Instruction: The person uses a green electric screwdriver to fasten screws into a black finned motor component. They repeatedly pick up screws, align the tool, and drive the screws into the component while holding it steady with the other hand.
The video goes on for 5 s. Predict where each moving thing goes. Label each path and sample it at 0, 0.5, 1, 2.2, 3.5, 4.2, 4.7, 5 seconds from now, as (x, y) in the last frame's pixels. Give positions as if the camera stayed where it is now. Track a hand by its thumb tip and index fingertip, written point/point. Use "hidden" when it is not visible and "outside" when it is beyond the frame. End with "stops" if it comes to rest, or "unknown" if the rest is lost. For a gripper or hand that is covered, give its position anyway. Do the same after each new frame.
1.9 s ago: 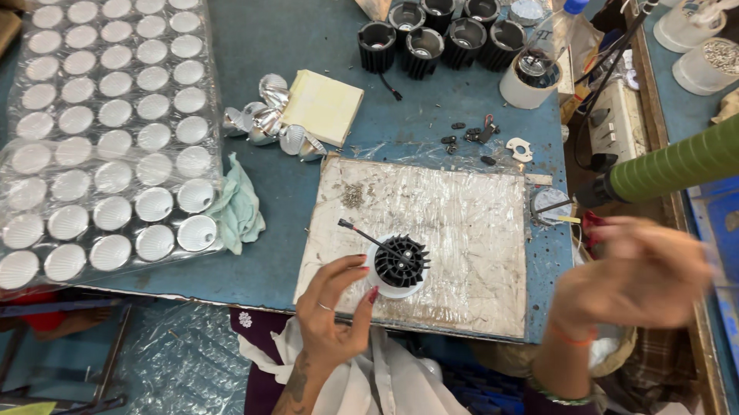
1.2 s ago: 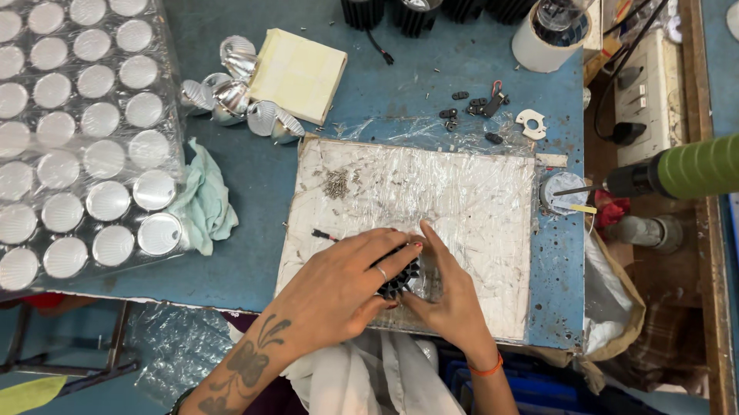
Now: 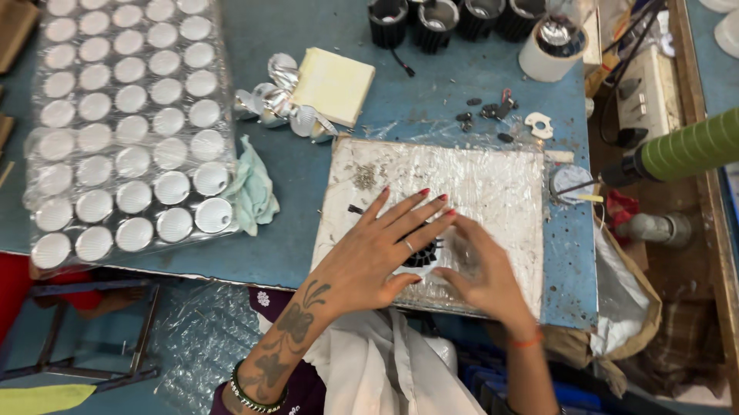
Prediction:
green electric screwdriver: (684, 150) (684, 150) hidden outside (684, 252) (727, 196) (721, 247) (689, 248)
small metal screw: hidden hidden hidden (338, 213) (381, 287) (477, 307) (465, 290) (455, 291)
left hand: (419, 280)/(447, 213) (294, 231)/(297, 220) (345, 218)/(346, 210) (332, 216)/(333, 202) (382, 294)/(375, 285) (465, 312)/(470, 302) (466, 297)/(458, 292) (452, 292)/(440, 283)
right hand: (437, 273)/(454, 215) (675, 208)/(697, 170) unknown

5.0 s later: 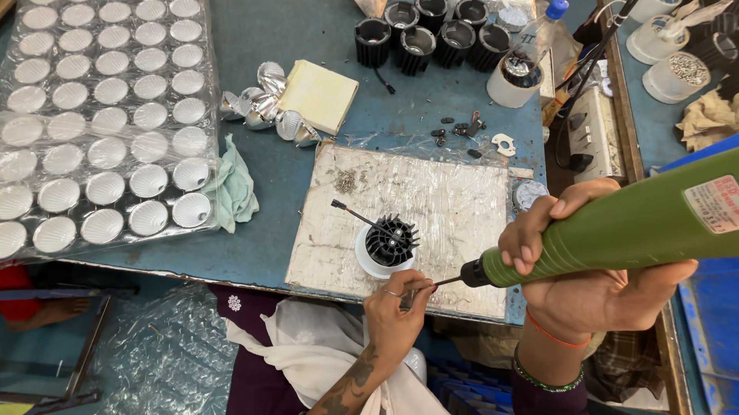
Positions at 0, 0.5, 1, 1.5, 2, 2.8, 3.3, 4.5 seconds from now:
green electric screwdriver: (624, 225) (608, 224) (608, 230) (597, 211) (573, 204) (573, 212) (576, 217) (553, 203)
small metal screw: (432, 285) (430, 283) (426, 282) (411, 253) (405, 242) hidden hidden hidden
left hand: (429, 285)/(418, 276) (427, 285)/(418, 276) (426, 284)/(419, 275) (417, 261)/(390, 248) (410, 253)/(399, 239) (409, 256)/(405, 234) stops
right hand: (697, 272)/(563, 226) (691, 263)/(558, 226) (700, 271)/(564, 230) (697, 251)/(555, 204) (644, 243)/(529, 190) (620, 259)/(521, 196) (619, 268)/(520, 198) (579, 249)/(484, 197)

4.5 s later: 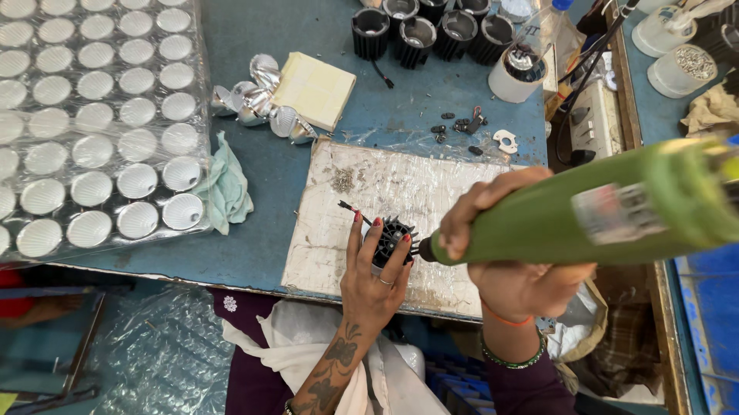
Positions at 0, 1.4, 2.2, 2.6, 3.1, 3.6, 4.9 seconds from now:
black finned component with white base: (390, 244) (395, 239) (393, 235) stops
green electric screwdriver: (572, 216) (581, 231) (566, 226) (589, 233) (606, 238) (598, 235) (589, 267)
small metal screw: hidden hidden hidden hidden hidden (342, 189) (373, 269)
left hand: (408, 260)/(410, 238) (396, 272)/(387, 219) (391, 262)/(399, 235) (398, 257)/(395, 226) (346, 256)/(343, 216) (339, 194)/(338, 189) (368, 276)/(377, 289)
right hand: (602, 269)/(494, 204) (660, 276)/(568, 223) (647, 264)/(567, 212) (668, 281)/(580, 226) (690, 286)/(595, 229) (674, 286)/(584, 227) (696, 317)/(571, 259)

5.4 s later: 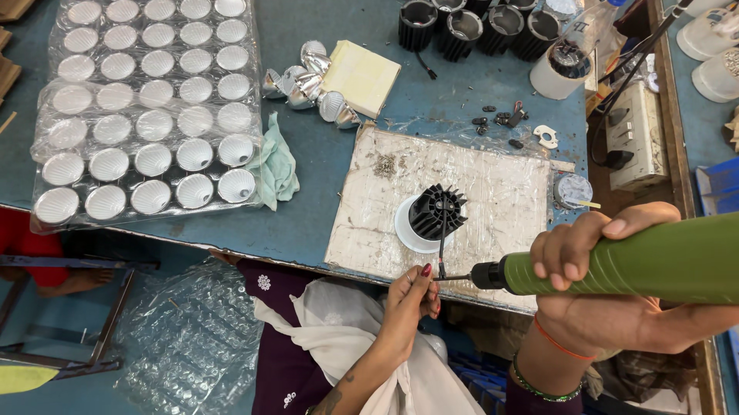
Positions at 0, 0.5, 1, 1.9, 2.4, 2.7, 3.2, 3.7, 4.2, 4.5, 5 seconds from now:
green electric screwdriver: (629, 261) (625, 257) (627, 253) (618, 250) (594, 253) (585, 255) (563, 245) (562, 240) (561, 179) (561, 190) (602, 171)
small metal screw: (433, 278) (435, 278) (438, 278) (434, 253) (426, 235) hidden hidden hidden hidden hidden hidden
left hand: (426, 269)/(431, 289) (430, 269)/(433, 290) (432, 273)/(445, 291) (433, 258)/(408, 238) (428, 241)/(401, 223) (433, 243)/(399, 218) (436, 246)/(440, 197) (435, 244)/(438, 196) (431, 241)/(438, 198) (431, 239)/(439, 199) (440, 251)/(443, 200)
right hand: outside/(606, 250) (734, 307)/(602, 246) outside/(614, 247) (727, 310)/(618, 234) (683, 324)/(610, 229) (660, 318)/(594, 221) (606, 298)/(554, 201) (611, 278)/(526, 215) (589, 226)/(488, 184) (587, 240)/(477, 188) (659, 216)/(533, 167)

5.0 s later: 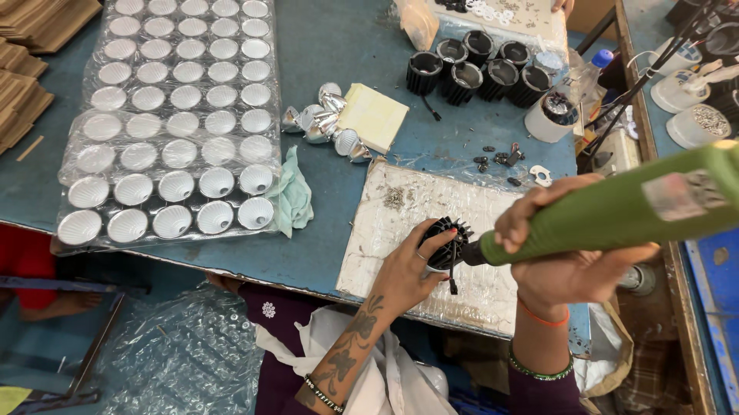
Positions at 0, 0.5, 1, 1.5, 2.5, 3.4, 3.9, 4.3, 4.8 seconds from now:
black finned component with white base: (443, 246) (446, 246) (442, 246) (434, 248) (424, 257) (420, 255) stops
green electric screwdriver: (606, 213) (658, 262) (670, 252) (685, 245) (689, 216) (601, 193) (587, 190) (559, 189) (585, 194)
left hand: (448, 278)/(453, 230) (447, 282)/(442, 266) (442, 272)/(434, 269) (459, 273)/(427, 220) (435, 287)/(443, 229) (430, 287)/(444, 228) (426, 287)/(436, 229) (424, 287)/(430, 230) (428, 285)/(438, 228)
right hand: (658, 255)/(543, 206) outside/(641, 254) outside/(642, 246) (730, 292)/(627, 232) (727, 264)/(610, 201) (639, 244)/(535, 187) (619, 239)/(522, 185) (601, 248)/(509, 196) (618, 244)/(520, 188)

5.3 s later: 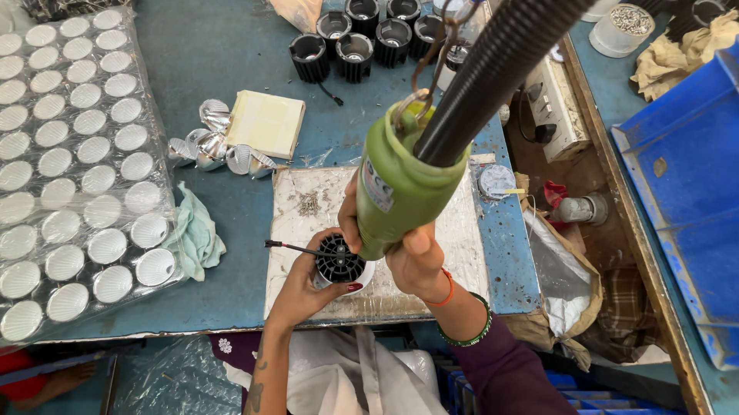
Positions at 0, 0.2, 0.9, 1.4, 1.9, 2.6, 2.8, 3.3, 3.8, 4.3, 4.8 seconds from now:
black finned component with white base: (341, 262) (341, 261) (340, 263) (341, 260) (340, 233) (352, 247) (351, 245) (346, 243) (345, 243) (341, 261) (348, 232)
green electric screwdriver: (402, 182) (390, 194) (441, 170) (526, 199) (528, 214) (526, 196) (524, 185) (513, 180) (518, 133) stops
left hand: (350, 289)/(343, 233) (351, 289)/(341, 231) (353, 294)/(346, 237) (358, 288)/(324, 227) (358, 255)/(320, 213) (364, 281)/(328, 223) (358, 276)/(347, 229) (359, 269)/(342, 231) (357, 273)/(341, 232) (347, 265)/(344, 242) (353, 263)/(343, 222)
right hand: (423, 238)/(354, 189) (411, 247)/(348, 195) (451, 222)/(382, 183) (590, 244)/(496, 201) (594, 250)/(508, 203) (560, 233)/(565, 155) (538, 230)/(580, 167) (526, 214)/(565, 163) (395, 205)/(398, 184) (277, 217)/(273, 200) (314, 148)/(308, 137)

